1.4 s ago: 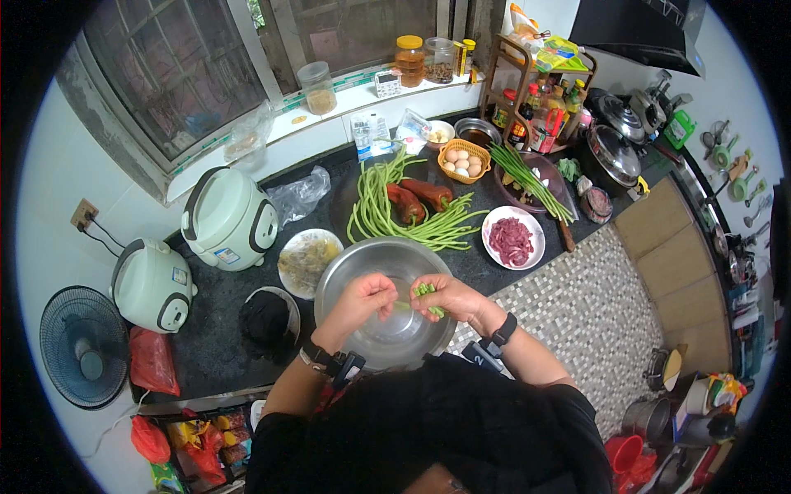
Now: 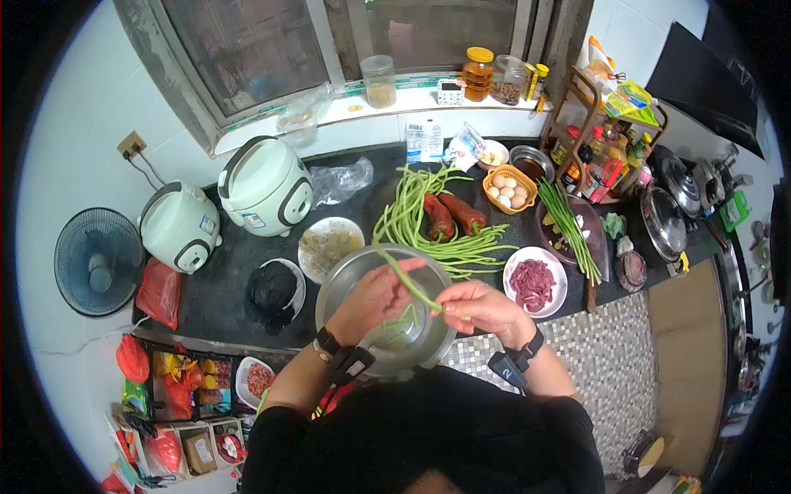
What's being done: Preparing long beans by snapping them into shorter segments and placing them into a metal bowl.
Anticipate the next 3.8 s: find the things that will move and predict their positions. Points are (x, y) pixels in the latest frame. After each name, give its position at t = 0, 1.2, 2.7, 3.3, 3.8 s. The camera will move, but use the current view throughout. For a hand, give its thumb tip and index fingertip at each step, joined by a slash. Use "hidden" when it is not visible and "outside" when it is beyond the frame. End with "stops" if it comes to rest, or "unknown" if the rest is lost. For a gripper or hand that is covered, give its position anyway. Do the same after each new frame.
green long bean: (403, 277) (377, 268) (387, 278) (366, 268) (378, 268)
left hand: (402, 275)/(419, 276) (386, 275)/(394, 283) (383, 269)/(388, 276) (368, 267)/(375, 274) (379, 263)/(385, 269)
right hand: (448, 306)/(435, 312) (435, 310)/(423, 314) (425, 324)/(416, 329) (465, 292)/(459, 299) (430, 308)/(424, 316)

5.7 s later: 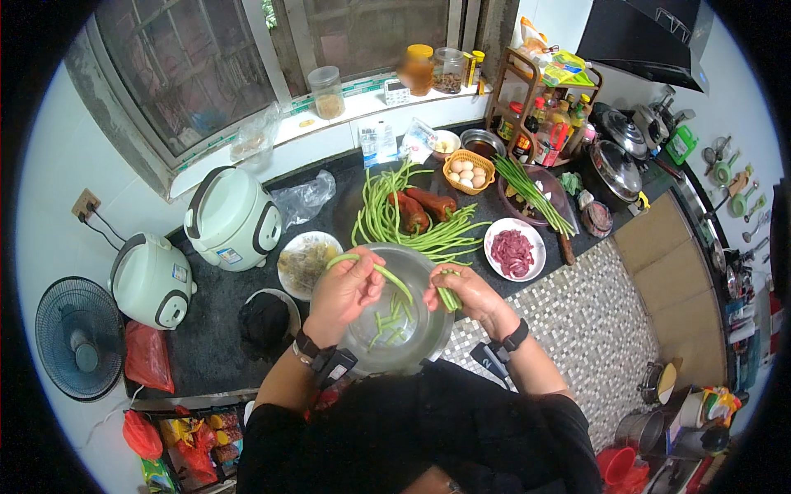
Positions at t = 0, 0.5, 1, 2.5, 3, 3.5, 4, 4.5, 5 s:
green long bean: (374, 267) (403, 274) (404, 283) (420, 291) (426, 301) (433, 284) (432, 287) (429, 290) (428, 293)
left hand: (365, 256)/(377, 263) (368, 261)/(371, 261) (379, 270)/(378, 272) (397, 286)/(400, 302) (405, 289)/(404, 301) (415, 297)/(416, 304) (412, 296)/(416, 300) (411, 294)/(414, 298) (408, 300)/(411, 308)
right hand: (435, 279)/(431, 283) (432, 292)/(425, 295) (435, 274)/(432, 277) (437, 271)/(433, 271) (412, 287)/(408, 287) (427, 265)/(425, 264) (423, 268)/(422, 266) (423, 271)/(423, 269) (419, 277)/(421, 275)

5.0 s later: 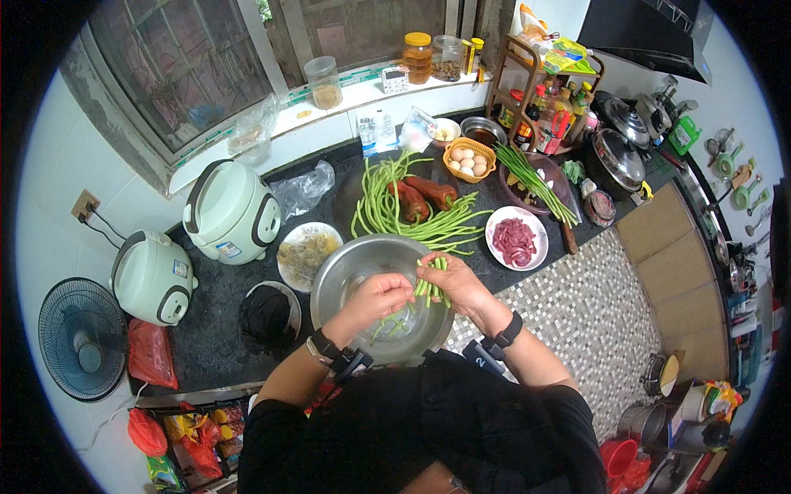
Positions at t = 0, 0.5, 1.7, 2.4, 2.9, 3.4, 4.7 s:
green long bean: hidden hidden (413, 196) (356, 270) (365, 263) (367, 264) (344, 259)
left hand: (408, 291)/(412, 299) (389, 278)/(389, 282) (347, 314)/(355, 323) (349, 259)/(354, 263) (377, 271)/(377, 270) (378, 273)/(381, 272) (364, 261)/(368, 261)
right hand: (419, 267)/(421, 266) (412, 281)/(410, 277) (409, 194)/(403, 196) (426, 266)/(414, 277) (424, 279)/(420, 287) (417, 297)/(408, 305) (431, 276)/(426, 281)

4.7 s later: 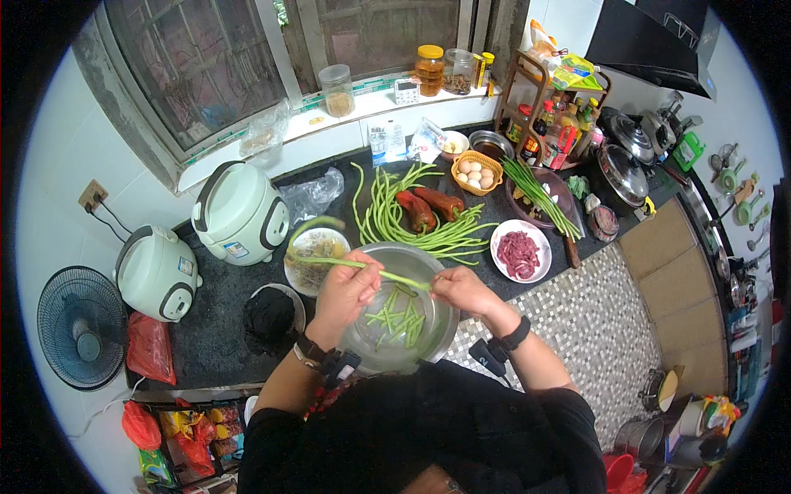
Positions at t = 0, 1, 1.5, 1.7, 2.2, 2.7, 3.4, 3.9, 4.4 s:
green long bean: (352, 264) (363, 266) (364, 269) (365, 270) (377, 279) (398, 287) (399, 287) (392, 287) (419, 286)
left hand: (373, 266)/(376, 266) (372, 266)/(377, 267) (377, 272)/(376, 273) (374, 272)/(374, 273) (371, 268)/(373, 272) (393, 278)/(397, 284) (384, 269)/(388, 280) (374, 268)/(379, 270) (402, 295)/(401, 299)
right hand: (436, 284)/(431, 289) (434, 274)/(429, 275) (435, 283)/(436, 287) (435, 277)/(431, 278) (426, 300)/(420, 302) (420, 299)/(415, 304) (417, 270)/(410, 275) (429, 274)/(426, 280) (410, 288)/(409, 293)

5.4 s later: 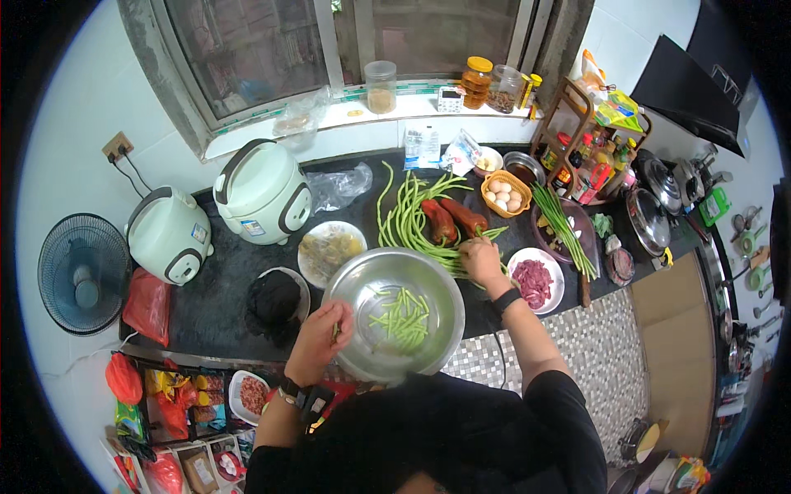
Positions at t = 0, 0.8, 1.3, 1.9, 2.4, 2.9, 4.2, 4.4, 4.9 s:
small bunch of long beans: (455, 254) (435, 235) (396, 271) (392, 274) (388, 278) (397, 280) (388, 277) (378, 273) (393, 282)
left hand: (338, 305)/(348, 312) (394, 292)/(408, 288) (378, 255)/(393, 257) (368, 255)/(384, 255) (393, 280)/(405, 282) (384, 265)/(401, 274) (385, 267)/(397, 273) (402, 290)/(409, 296) (409, 289)/(416, 296)
right hand: (468, 255)/(464, 250) (455, 249)/(451, 251) (442, 294)/(417, 308) (440, 310)/(426, 316) (450, 289)/(449, 300) (438, 301)/(428, 299) (437, 304)/(432, 311) (444, 292)/(451, 287) (427, 306)/(418, 312)

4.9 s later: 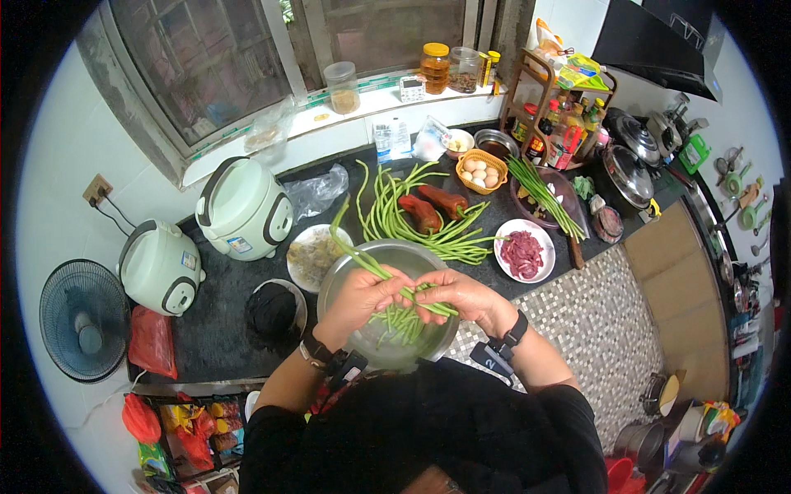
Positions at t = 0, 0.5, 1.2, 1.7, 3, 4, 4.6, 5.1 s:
small bunch of long beans: (381, 273) (362, 265) (380, 269) (377, 268) (364, 267) (387, 293) (417, 303) (418, 302)
left hand: (398, 277)/(406, 283) (386, 273)/(395, 277) (369, 256)/(377, 257) (372, 265)/(381, 266) (349, 257)/(349, 254) (373, 275)/(373, 277) (401, 291)/(401, 290) (386, 277)/(385, 284)
right hand: (418, 290)/(411, 298) (440, 272)/(440, 276) (421, 295)/(418, 300) (434, 269)/(431, 274) (441, 262)/(434, 266) (437, 267)/(434, 274) (404, 301)/(398, 301) (406, 290)/(399, 293)

